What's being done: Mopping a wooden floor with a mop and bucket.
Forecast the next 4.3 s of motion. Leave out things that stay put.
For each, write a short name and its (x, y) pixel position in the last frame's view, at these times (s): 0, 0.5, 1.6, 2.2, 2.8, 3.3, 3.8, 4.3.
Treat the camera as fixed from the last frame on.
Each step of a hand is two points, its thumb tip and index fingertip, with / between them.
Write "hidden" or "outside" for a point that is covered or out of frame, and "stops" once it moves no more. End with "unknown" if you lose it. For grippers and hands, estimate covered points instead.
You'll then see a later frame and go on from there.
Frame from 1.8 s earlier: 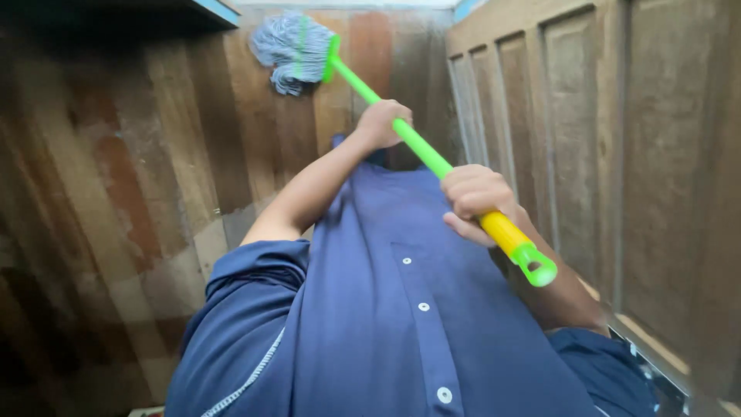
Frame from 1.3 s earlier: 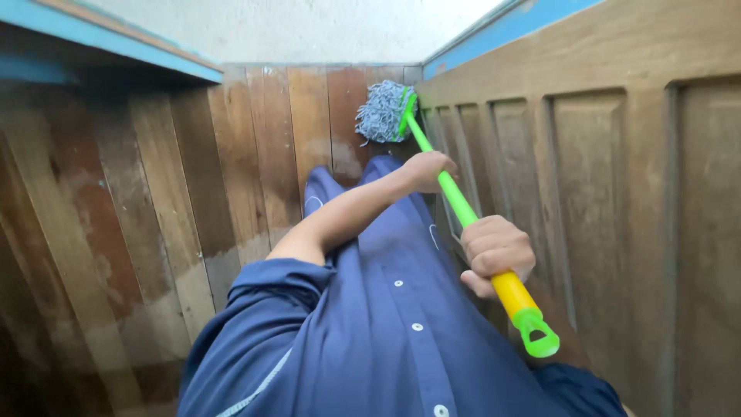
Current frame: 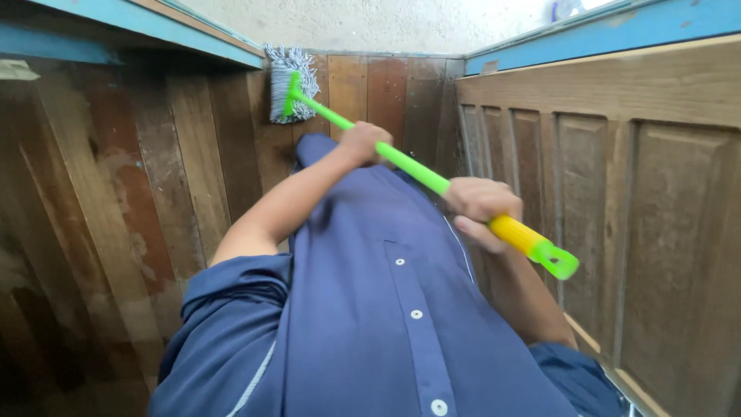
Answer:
green-handled string mop: (351, 127) (484, 160) (323, 236) (434, 280) (399, 283) (284, 318) (315, 350) (412, 388)
left hand: (386, 151)/(382, 150) (499, 184)/(494, 181) (364, 222)/(360, 223) (451, 271)/(446, 270) (424, 266)/(421, 265) (297, 291)/(296, 286) (328, 306)/(326, 305) (428, 352)/(425, 350)
right hand: (460, 222)/(485, 224) (539, 281)/(559, 286) (399, 346)/(418, 340) outside outside/(477, 414) (320, 388)/(336, 380) outside outside

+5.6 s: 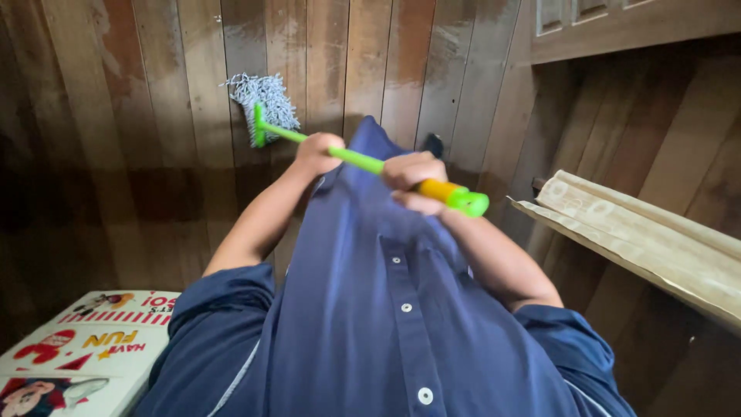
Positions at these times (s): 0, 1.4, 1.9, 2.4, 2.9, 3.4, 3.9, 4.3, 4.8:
green-handled string mop: (332, 151) (470, 136) (494, 116) (690, 53) outside outside outside (675, 77) (625, 126)
left hand: (343, 154)/(340, 152) (455, 146)/(448, 141) (466, 130)/(463, 128) (640, 80)/(624, 81) (635, 19)/(624, 18) outside (646, 8)/(629, 16) (635, 79)/(614, 89) (607, 116)/(585, 123)
right hand: (393, 196)/(410, 195) (561, 190)/(582, 186) (615, 160)/(639, 159) outside outside outside outside (736, 177)/outside (655, 216)/(693, 216)

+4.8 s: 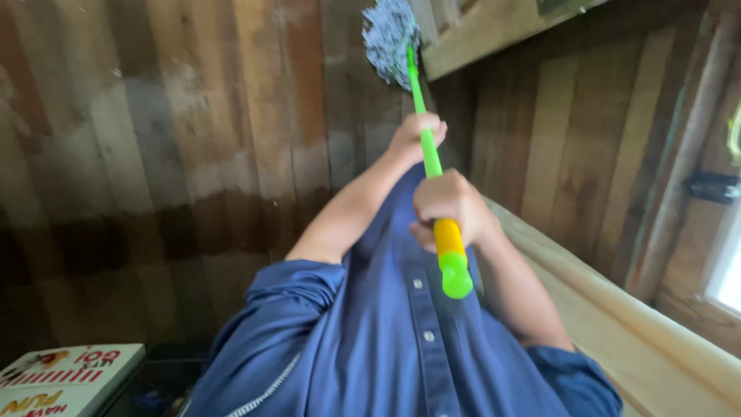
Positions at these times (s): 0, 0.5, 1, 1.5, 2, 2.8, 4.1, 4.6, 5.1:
green-handled string mop: (426, 136) (435, 187) (494, 242) (437, 243) (305, 241) (492, 256) (405, 248) (492, 260) (454, 264)
left hand: (447, 125)/(430, 134) (450, 174)/(433, 179) (498, 230)/(484, 230) (438, 238)/(435, 235) (312, 231)/(311, 230) (500, 233)/(493, 242) (409, 234)/(407, 231) (497, 247)/(487, 249) (450, 253)/(449, 250)
right hand: (414, 225)/(441, 221) (432, 285)/(459, 284) (495, 321)/(519, 326) (479, 344)/(500, 349) (352, 309)/(371, 307) (486, 361)/(506, 370) (480, 339)/(499, 339) (498, 358)/(522, 366) (521, 377)/(537, 376)

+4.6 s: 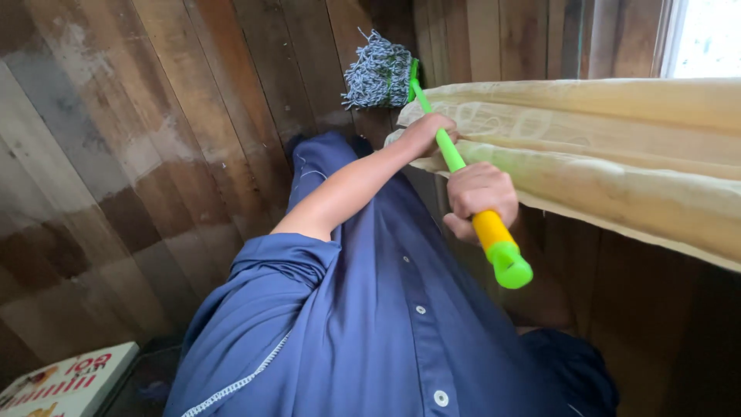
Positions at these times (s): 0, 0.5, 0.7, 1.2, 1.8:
green-handled string mop: (441, 136) (400, 148) (365, 164) (274, 193) (249, 156)
left hand: (455, 137)/(445, 142) (407, 156)/(405, 152) (378, 164)/(373, 163) (307, 184)/(302, 184) (275, 157)/(272, 154)
right hand: (448, 212)/(476, 214) (472, 218)/(492, 216) (418, 236)/(439, 231) (289, 277)/(317, 269) (297, 183)/(330, 177)

